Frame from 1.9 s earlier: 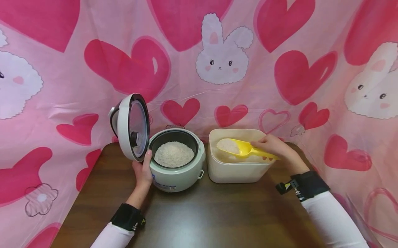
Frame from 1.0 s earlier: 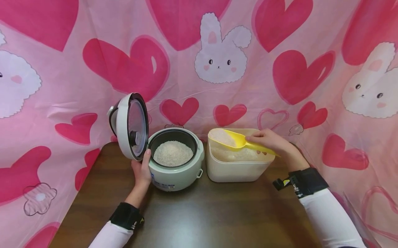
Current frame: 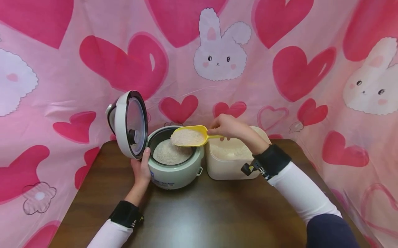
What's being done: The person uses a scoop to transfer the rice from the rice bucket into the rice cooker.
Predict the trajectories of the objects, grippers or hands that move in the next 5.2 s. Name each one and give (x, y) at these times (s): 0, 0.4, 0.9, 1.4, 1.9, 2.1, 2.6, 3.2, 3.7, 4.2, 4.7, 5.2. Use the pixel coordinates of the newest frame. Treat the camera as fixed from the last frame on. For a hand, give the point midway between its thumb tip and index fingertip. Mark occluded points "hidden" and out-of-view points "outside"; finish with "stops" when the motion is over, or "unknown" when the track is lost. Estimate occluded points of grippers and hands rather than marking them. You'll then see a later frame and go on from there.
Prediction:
yellow plastic scoop: (195, 136) (192, 137) (191, 137) (191, 136) (192, 136) (193, 135) (225, 134) (251, 144) (248, 149) (240, 152) (236, 153) (232, 152)
right hand: (207, 135) (203, 136) (202, 135) (203, 136) (205, 137) (209, 136) (238, 138) (261, 144) (257, 149) (248, 151) (242, 152) (239, 153)

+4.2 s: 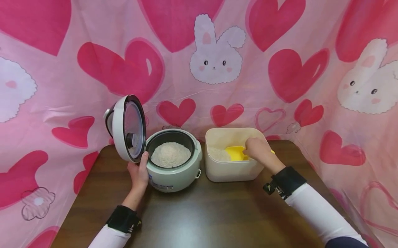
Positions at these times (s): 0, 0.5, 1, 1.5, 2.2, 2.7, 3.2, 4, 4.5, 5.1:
yellow plastic scoop: (238, 154) (234, 155) (230, 154) (232, 150) (238, 143) (214, 137) (194, 137) (184, 136) (184, 135) (187, 139)
right hand: (246, 153) (240, 154) (237, 155) (244, 150) (251, 146) (227, 138) (207, 136) (195, 134) (195, 136) (203, 144)

